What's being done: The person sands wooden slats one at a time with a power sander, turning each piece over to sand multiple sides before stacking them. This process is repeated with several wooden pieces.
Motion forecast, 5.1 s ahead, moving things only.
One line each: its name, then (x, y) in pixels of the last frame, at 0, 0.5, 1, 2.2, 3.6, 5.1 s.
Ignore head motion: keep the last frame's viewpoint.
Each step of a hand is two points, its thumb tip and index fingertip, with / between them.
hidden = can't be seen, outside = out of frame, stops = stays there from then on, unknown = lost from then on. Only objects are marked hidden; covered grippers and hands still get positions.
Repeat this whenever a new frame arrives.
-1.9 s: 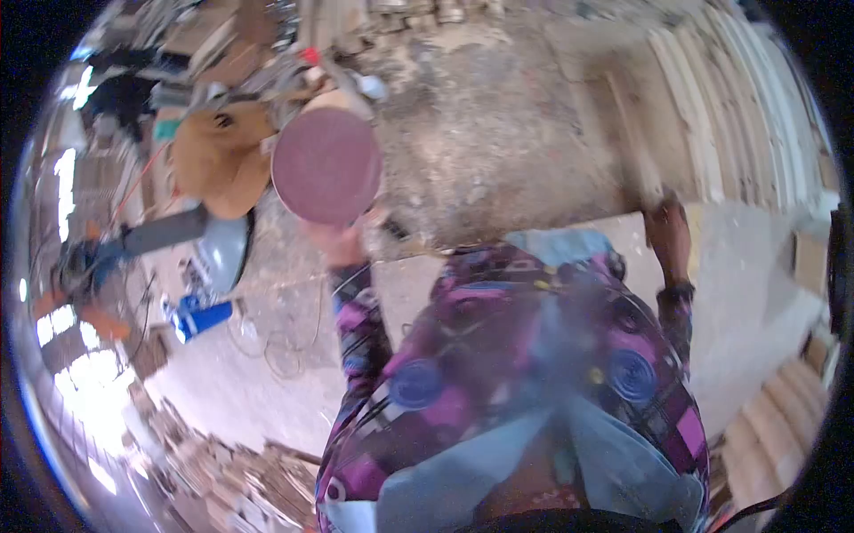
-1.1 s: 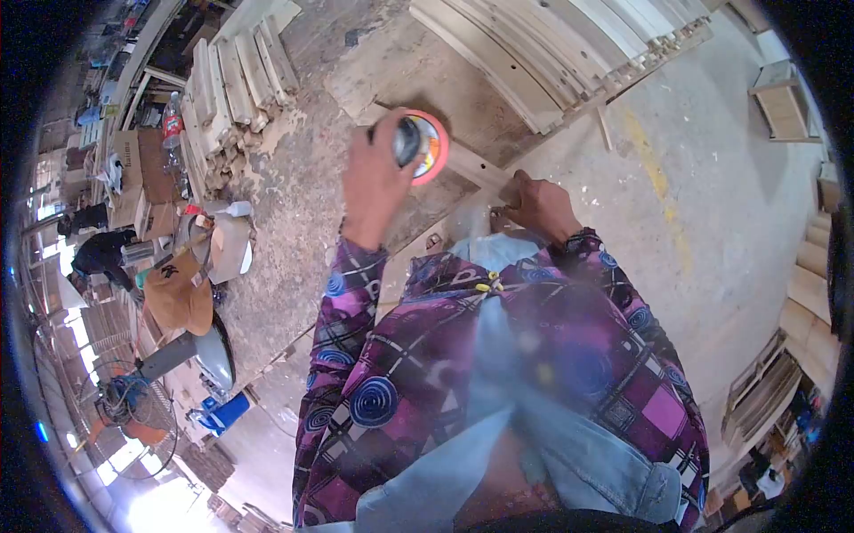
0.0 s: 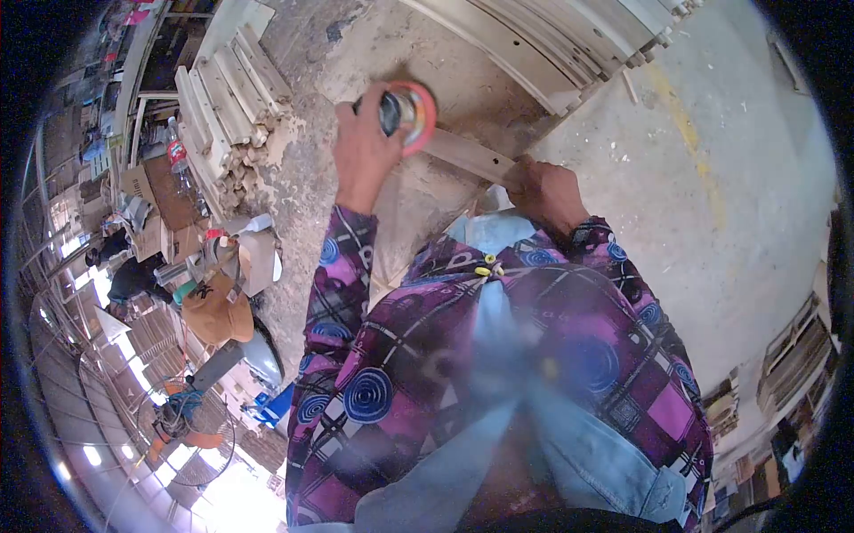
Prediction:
orbital sander with orange disc: (403, 116) (326, 170) (319, 176) (401, 123) (397, 101) (440, 130)
left hand: (403, 127)/(380, 86) (335, 177)/(295, 152) (326, 175)/(291, 157) (404, 135)/(381, 93) (402, 107)/(379, 69) (448, 144)/(435, 105)

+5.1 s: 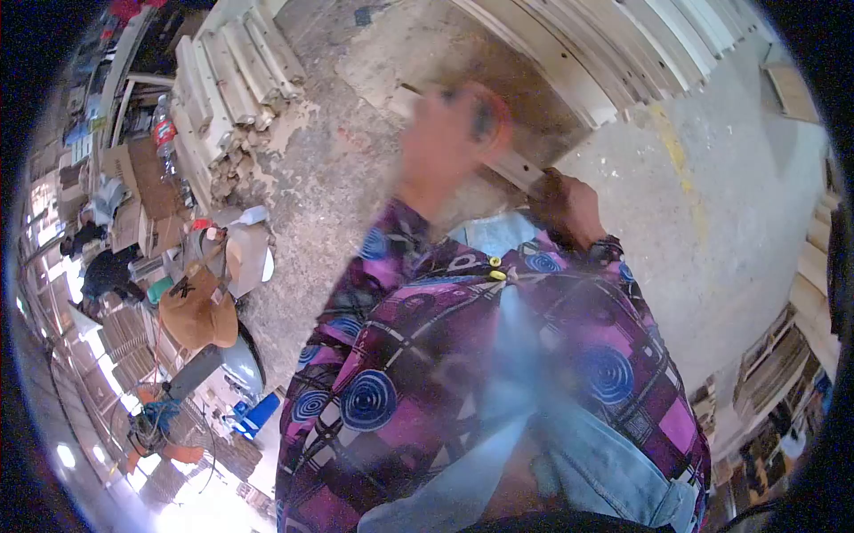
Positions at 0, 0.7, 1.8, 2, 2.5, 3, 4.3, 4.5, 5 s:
orbital sander with orange disc: (480, 121) (507, 151) (354, 193) (352, 184) (376, 145) (397, 115) (408, 123) (389, 120) (341, 181)
curved wooden slat: (491, 151) (517, 172) (468, 159) (467, 160) (476, 155) (477, 156) (484, 155) (479, 154) (491, 162)
left hand: (486, 136)/(479, 95) (505, 167)/(523, 127) (361, 206)/(331, 171) (359, 194)/(329, 160) (382, 159)/(352, 116) (398, 123)/(379, 81) (407, 132)/(392, 88) (392, 132)/(373, 90) (349, 191)/(317, 158)
right hand: (529, 200)/(542, 176) (561, 198)/(549, 188) (554, 213)/(547, 188) (546, 209)/(551, 172) (537, 204)/(543, 195) (535, 210)/(543, 192) (539, 208)/(548, 196) (538, 210)/(548, 196) (567, 217)/(565, 198)

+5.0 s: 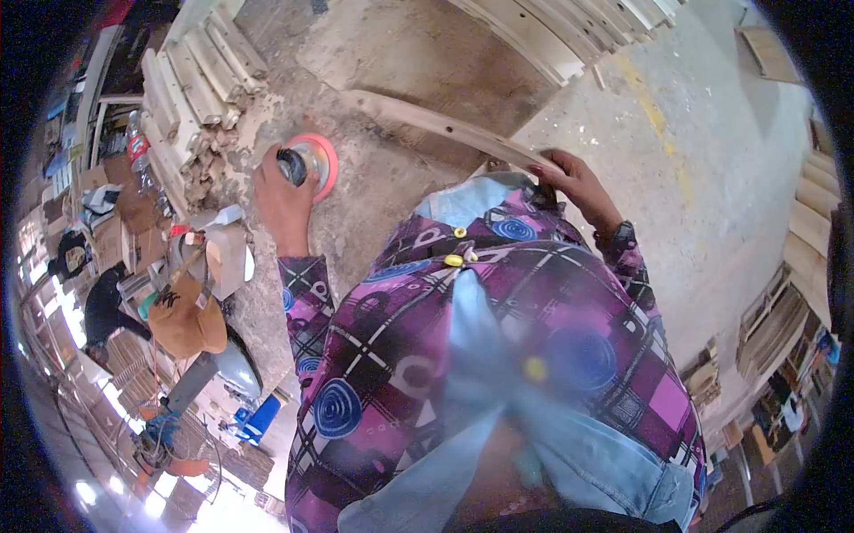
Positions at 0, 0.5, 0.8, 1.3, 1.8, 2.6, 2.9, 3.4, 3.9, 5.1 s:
orbital sander with orange disc: (303, 167) (305, 147) (411, 123) (452, 130) (486, 124) (376, 112) (450, 116) (457, 108) (464, 115) (441, 119)
curved wooden slat: (451, 129) (463, 129) (474, 129) (487, 133) (427, 120) (445, 131) (478, 139) (476, 147) (389, 125) (387, 121)
left hand: (312, 176)/(277, 147) (313, 154)/(276, 123) (403, 134)/(393, 86) (438, 150)/(463, 101) (486, 144)/(506, 111) (367, 123)/(356, 81) (446, 132)/(454, 86) (453, 119)/(452, 70) (454, 129)/(447, 82) (453, 139)/(446, 97)
right hand: (536, 176)/(532, 158) (569, 141)/(547, 135) (565, 137)/(529, 136) (579, 133)/(529, 136) (559, 136)/(528, 140) (555, 137)/(532, 138) (552, 143)/(531, 142) (507, 163)/(519, 151) (502, 172)/(520, 158) (502, 178)/(526, 166)

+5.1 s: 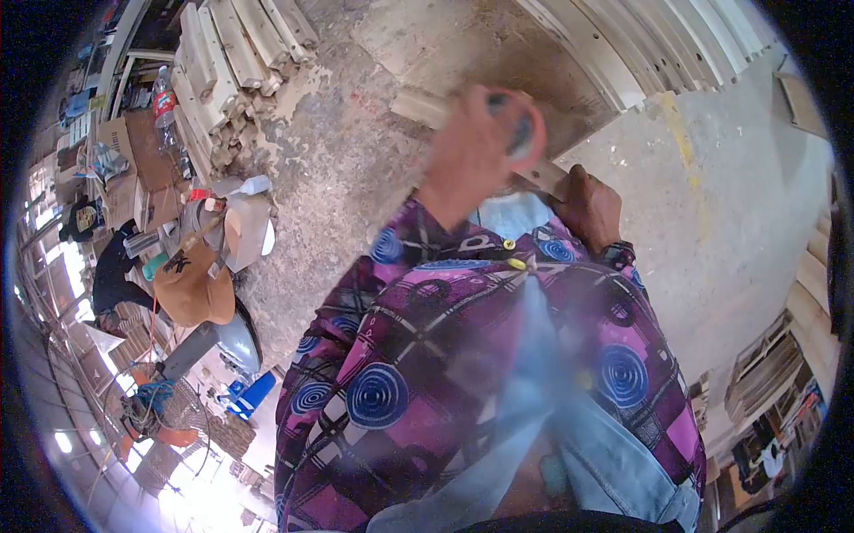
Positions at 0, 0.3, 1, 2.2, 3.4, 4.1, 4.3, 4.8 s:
orbital sander with orange disc: (511, 127) (381, 78) (379, 76) (456, 88) (481, 102) (342, 142) (343, 145) (308, 169)
curved wooden slat: (443, 115) (478, 138) (478, 141) (492, 147) (508, 154) (488, 139) (455, 101) (407, 90)
left hand: (519, 149)/(521, 105) (389, 85)/(370, 46) (395, 81)/(382, 39) (456, 105)/(470, 56) (486, 117)/(489, 72) (342, 161)/(304, 126) (354, 131)/(304, 106) (410, 105)/(408, 87)
right hand: (551, 193)/(574, 185) (550, 197)/(571, 187) (557, 194)/(572, 186) (555, 195)/(574, 185) (555, 197)/(575, 187) (573, 188)/(566, 178) (559, 154)/(545, 143) (531, 138)/(498, 134)

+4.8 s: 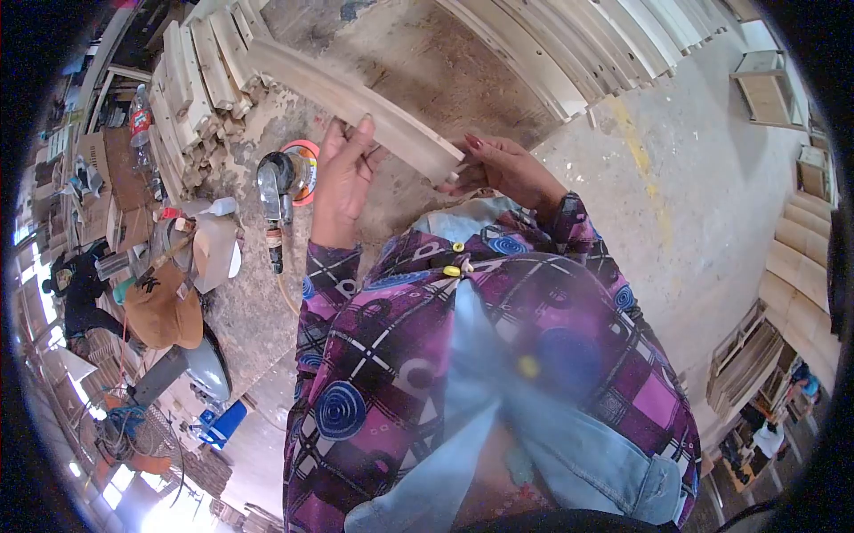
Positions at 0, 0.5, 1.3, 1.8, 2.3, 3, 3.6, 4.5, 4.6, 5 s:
curved wooden slat: (363, 109) (385, 88) (454, 51) (461, 54) stops
curved wooden slat: (259, 27) (259, 27) (259, 27) (259, 27) (259, 27) (259, 27) (269, 40) (402, 123) (420, 147) (435, 162)
left hand: (364, 120)/(364, 105) (405, 110)/(397, 98) (499, 74)/(447, 45) (386, 180)/(388, 159) (343, 227)/(344, 206) (288, 280)/(297, 249) (243, 285)/(258, 251) (260, 230)/(229, 212) (277, 217)/(243, 196) (282, 200)/(250, 178)
right hand: (472, 145)/(443, 145) (532, 162)/(513, 157) (535, 170)/(522, 163) (524, 133)/(531, 140) (527, 129)/(535, 152) (263, 109)/(283, 97) (263, 75)/(278, 70) (468, 175)/(462, 167) (490, 196)/(483, 191) (519, 199)/(506, 201)

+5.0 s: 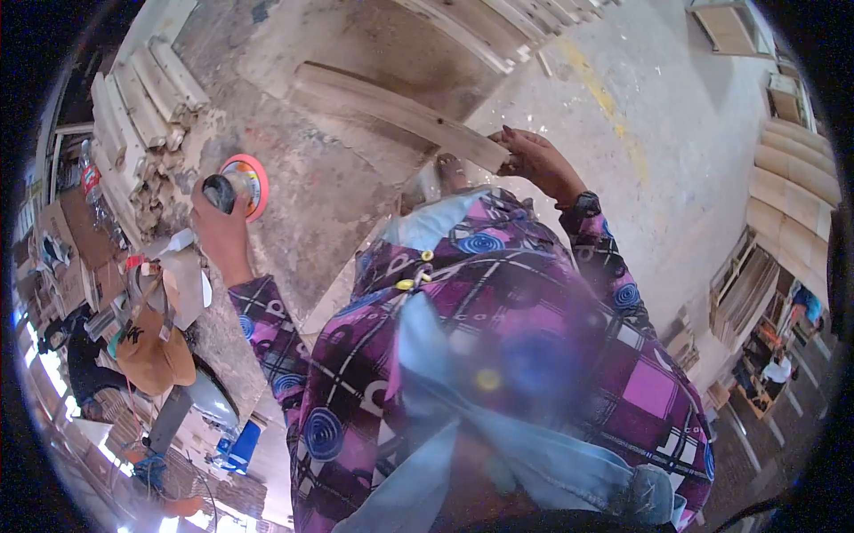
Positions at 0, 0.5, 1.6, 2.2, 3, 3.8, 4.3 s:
orbital sander with orange disc: (232, 189) (276, 132) (256, 144) (380, 119) (350, 96) (344, 90) (388, 107)
curved wooden slat: (404, 115) (411, 115) (383, 110) (415, 131) (397, 133) (391, 132) (404, 137)
left hand: (241, 195)/(201, 179) (292, 139)/(254, 101) (268, 155)/(237, 102) (380, 134)/(373, 85) (361, 104)/(352, 58) (350, 100)/(344, 51) (388, 123)/(389, 73)
right hand: (507, 134)/(491, 141) (491, 140)/(470, 143) (475, 148)/(462, 127) (449, 149)/(460, 132) (443, 150)/(455, 135) stops

